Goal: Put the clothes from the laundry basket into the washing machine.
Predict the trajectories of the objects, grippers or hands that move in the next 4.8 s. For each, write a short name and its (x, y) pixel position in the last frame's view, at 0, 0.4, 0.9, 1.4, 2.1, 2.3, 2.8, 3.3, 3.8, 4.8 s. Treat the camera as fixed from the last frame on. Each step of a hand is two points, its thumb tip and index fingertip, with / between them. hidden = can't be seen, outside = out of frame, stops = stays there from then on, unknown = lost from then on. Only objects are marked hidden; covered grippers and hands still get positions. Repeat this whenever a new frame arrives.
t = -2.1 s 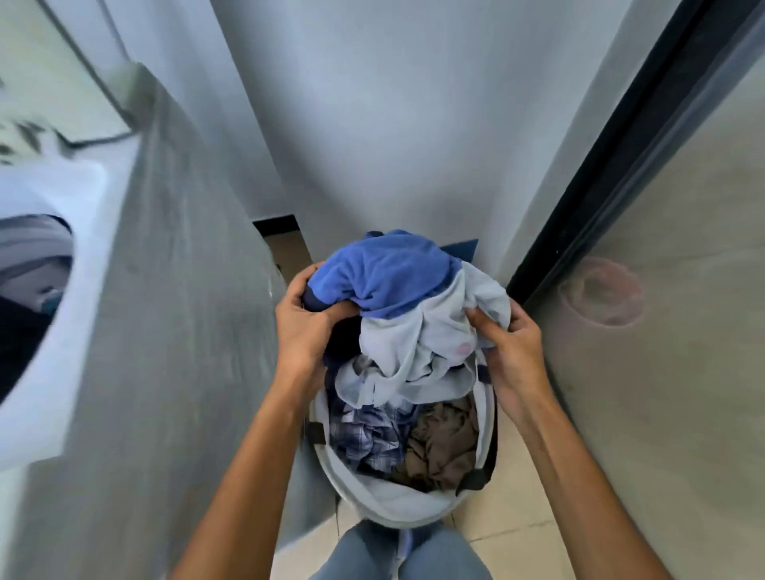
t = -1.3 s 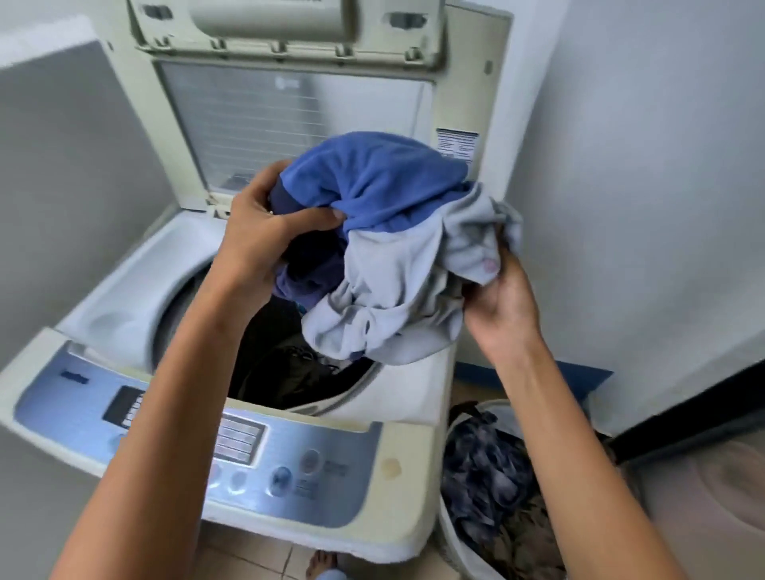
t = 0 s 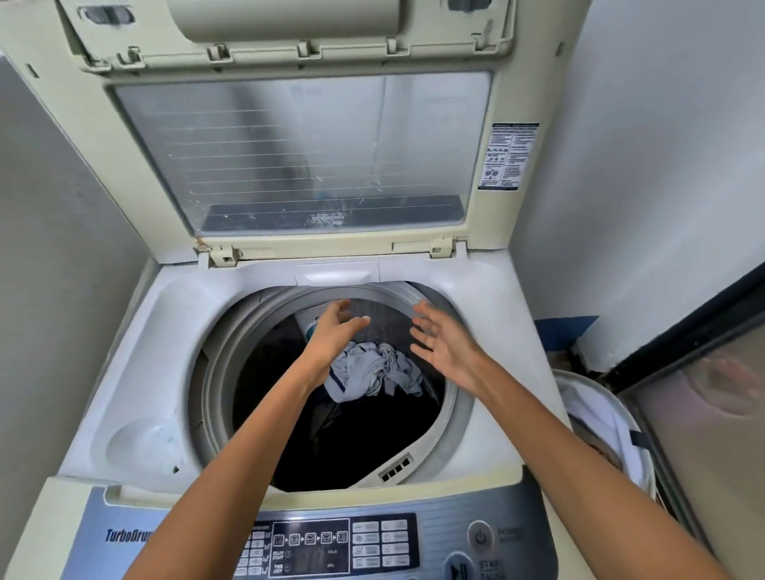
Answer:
blue plaid shirt: (554, 455) (554, 455) (554, 455) (554, 455) (530, 440) (531, 441) (551, 433) (603, 421) (677, 393) (359, 290)
left hand: (368, 314)/(350, 301) (461, 306)/(463, 297) (648, 360)/(654, 357) (558, 430)/(544, 430) (517, 416)/(512, 436) (523, 419)/(517, 434) (549, 434)/(553, 441) (580, 419)/(590, 426) (632, 382)/(631, 382) (257, 282)/(315, 263)
right hand: (416, 306)/(412, 305) (526, 298)/(505, 301) (709, 373)/(693, 378) (629, 449)/(616, 454) (538, 419)/(544, 416) (535, 431)/(540, 429) (570, 436)/(561, 442) (638, 441)/(604, 436) (748, 415)/(660, 400) (433, 300)/(392, 263)

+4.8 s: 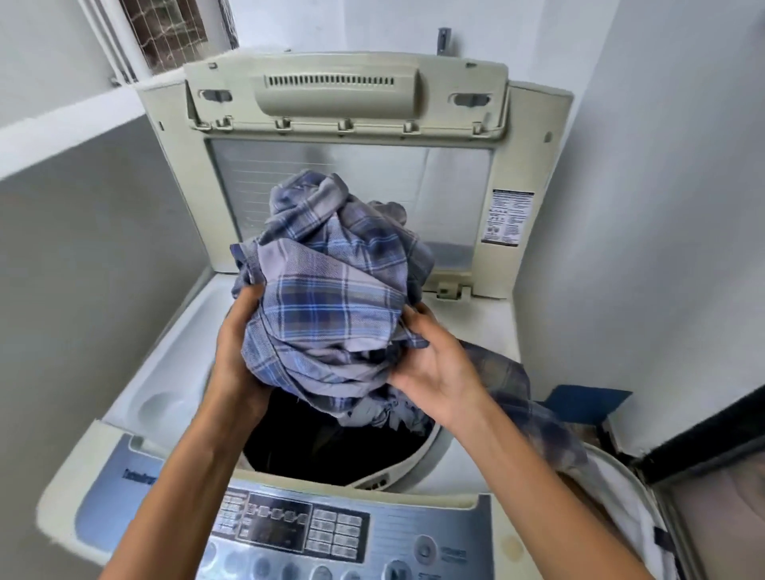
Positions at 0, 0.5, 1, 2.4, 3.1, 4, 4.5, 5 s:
blue plaid shirt: (332, 297) (255, 313) (285, 347) (404, 418) hidden hidden hidden hidden
brown cloth: (598, 557) (598, 557) (598, 557) (598, 557) (598, 557) (556, 550) (566, 548) (580, 533)
left hand: (266, 282)/(311, 276) (211, 299)/(227, 307) (262, 317)/(265, 328) (580, 376)/(585, 372) (588, 520)/(573, 513) (542, 550)/(507, 510) (540, 546)/(525, 523) (545, 526)/(536, 506)
right hand: (394, 316)/(382, 290) (299, 329)/(295, 321) (315, 360)/(308, 373) (636, 394)/(612, 387) (653, 559)/(649, 564) (573, 571)/(617, 555) (596, 565)/(616, 546) (614, 550)/(635, 529)

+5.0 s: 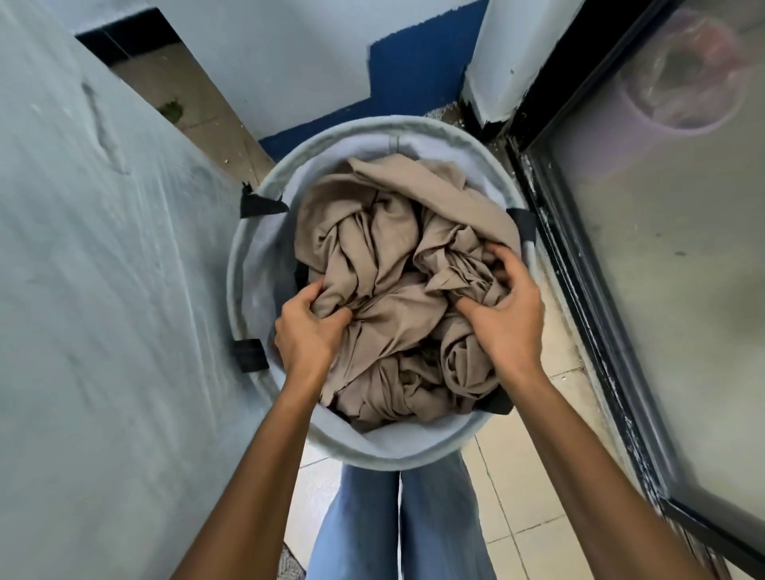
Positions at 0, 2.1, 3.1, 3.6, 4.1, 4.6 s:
brown cloth: (400, 293) hidden outside outside outside outside

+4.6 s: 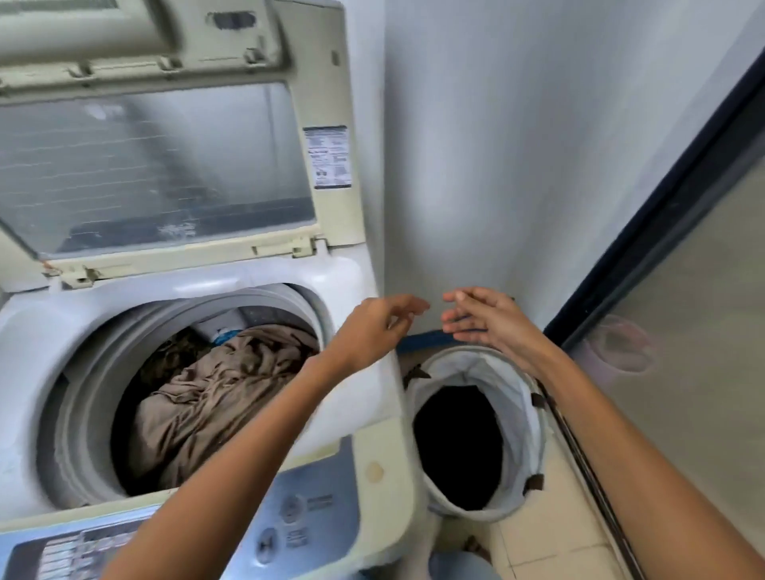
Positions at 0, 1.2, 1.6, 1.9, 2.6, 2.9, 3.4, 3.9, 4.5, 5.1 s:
black garment: (458, 445) (458, 445) (458, 445) (456, 441) (472, 443) (491, 422) (514, 364) (548, 231) (152, 335) (238, 364)
left hand: (408, 314)/(427, 305) (441, 431)/(424, 439) (444, 436)/(413, 443) (441, 440)/(419, 447) (451, 432)/(445, 443) (465, 403)/(459, 409) (464, 353)/(472, 344) (420, 238)/(435, 230) (70, 336)/(82, 313) (188, 323)/(203, 319)
right hand: (456, 295)/(443, 299) (491, 424)/(491, 430) (473, 416)/(490, 412) (459, 420)/(471, 425) (489, 440)/(481, 435) (516, 424)/(507, 412) (556, 380)/(527, 372) (650, 268)/(583, 219) (195, 334)/(189, 314) (276, 342)/(293, 321)

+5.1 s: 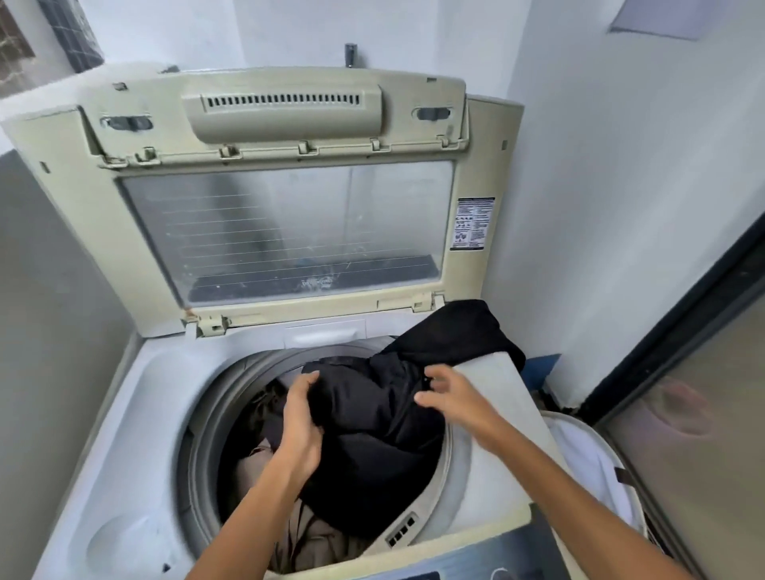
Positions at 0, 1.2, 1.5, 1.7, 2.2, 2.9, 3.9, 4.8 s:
black garment: (373, 419) (363, 444) (372, 447) (372, 447) (372, 447) hidden hidden hidden
cream and brown striped sheet: (572, 516) (572, 516) (572, 516) (572, 516) (572, 516) (572, 516) (527, 499) (524, 501)
left hand: (323, 374)/(332, 370) (329, 416)/(329, 383) (377, 393)/(392, 366) (450, 379)/(469, 355) (635, 393)/(629, 396) (540, 503)/(524, 492) (509, 494)/(468, 467) (504, 481)/(481, 486)
right hand: (414, 396)/(421, 375) (375, 445)/(374, 407) (419, 407)/(410, 389) (502, 381)/(492, 367) (680, 434)/(684, 426) (598, 516)/(600, 519) (525, 501)/(520, 523) (524, 511)/(523, 519)

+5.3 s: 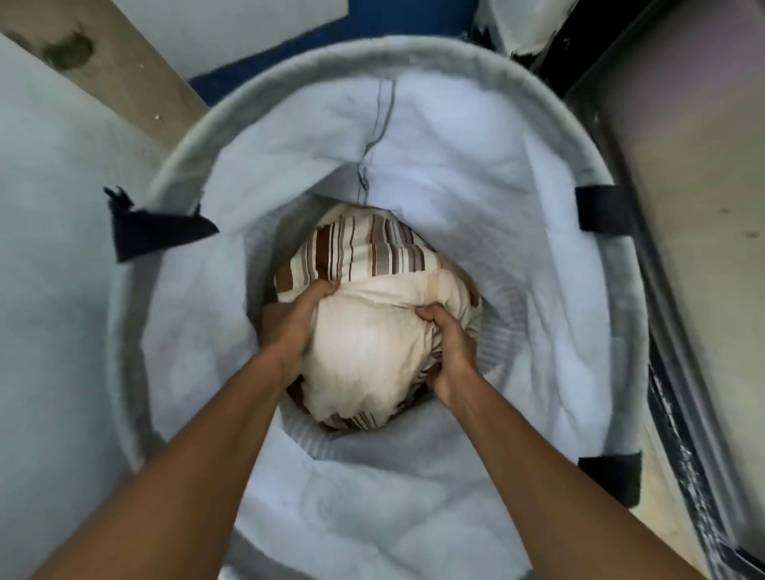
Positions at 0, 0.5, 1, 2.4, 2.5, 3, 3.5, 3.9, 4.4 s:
cream and brown striped sheet: (368, 317) (379, 337) hidden hidden hidden hidden hidden hidden hidden
left hand: (333, 280)/(309, 290) (299, 279)/(272, 289) unknown
right hand: (410, 312)/(414, 315) (465, 357)/(465, 341) unknown

